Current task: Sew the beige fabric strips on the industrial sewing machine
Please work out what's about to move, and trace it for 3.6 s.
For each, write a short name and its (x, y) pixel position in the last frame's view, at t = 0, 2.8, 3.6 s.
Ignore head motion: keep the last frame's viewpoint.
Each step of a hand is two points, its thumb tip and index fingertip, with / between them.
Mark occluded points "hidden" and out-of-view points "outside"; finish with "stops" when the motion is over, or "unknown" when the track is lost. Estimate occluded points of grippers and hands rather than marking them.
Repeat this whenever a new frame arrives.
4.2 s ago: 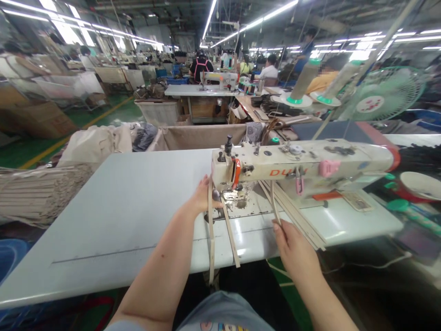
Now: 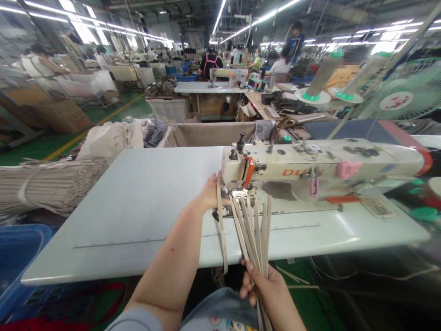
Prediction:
bunch of beige fabric strips: (255, 250) (252, 245) (250, 241)
beige fabric strip: (221, 222) (212, 225) hidden
left hand: (227, 202)/(229, 177) (224, 182)/(230, 177) unknown
right hand: (246, 259)/(241, 265) (241, 245)/(243, 266) (240, 247)/(243, 264)

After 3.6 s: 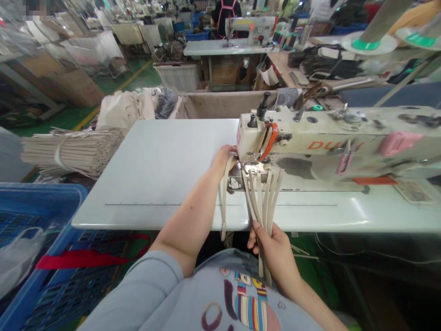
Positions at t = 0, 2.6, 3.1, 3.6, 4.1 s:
bunch of beige fabric strips: (263, 213) (266, 218) (265, 217) (266, 220) (273, 229)
right hand: (252, 217)/(253, 232) (256, 218)/(254, 234) (256, 216)/(254, 231) (257, 220)/(255, 231) (270, 233)/(258, 233)

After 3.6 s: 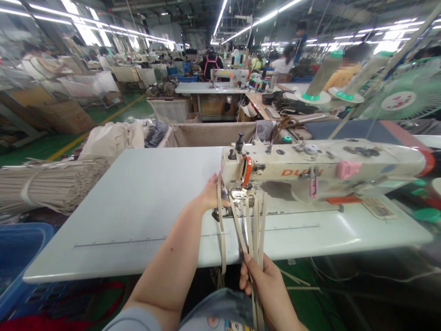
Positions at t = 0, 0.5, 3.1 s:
bunch of beige fabric strips: (253, 248) (261, 258) (248, 248)
left hand: (227, 204)/(228, 178) (228, 205)/(229, 181) (225, 184)/(230, 180)
right hand: (243, 250)/(243, 263) (257, 264)/(247, 265) (240, 247)/(241, 248)

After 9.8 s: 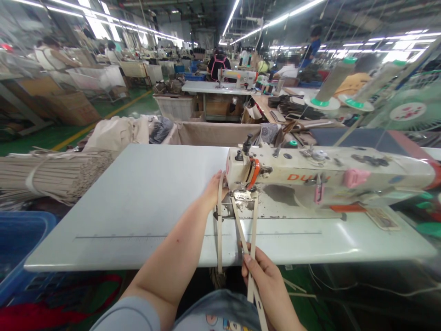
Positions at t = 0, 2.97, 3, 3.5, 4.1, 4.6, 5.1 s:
bunch of beige fabric strips: (250, 256) (255, 254) (254, 254) (249, 256) (244, 251) (243, 251) (242, 239)
right hand: (243, 250)/(238, 243) (251, 255)/(246, 252) (251, 255)/(245, 252) (248, 261)/(241, 257) (241, 248)/(236, 249) (240, 245)/(236, 248) (244, 249)/(242, 248)

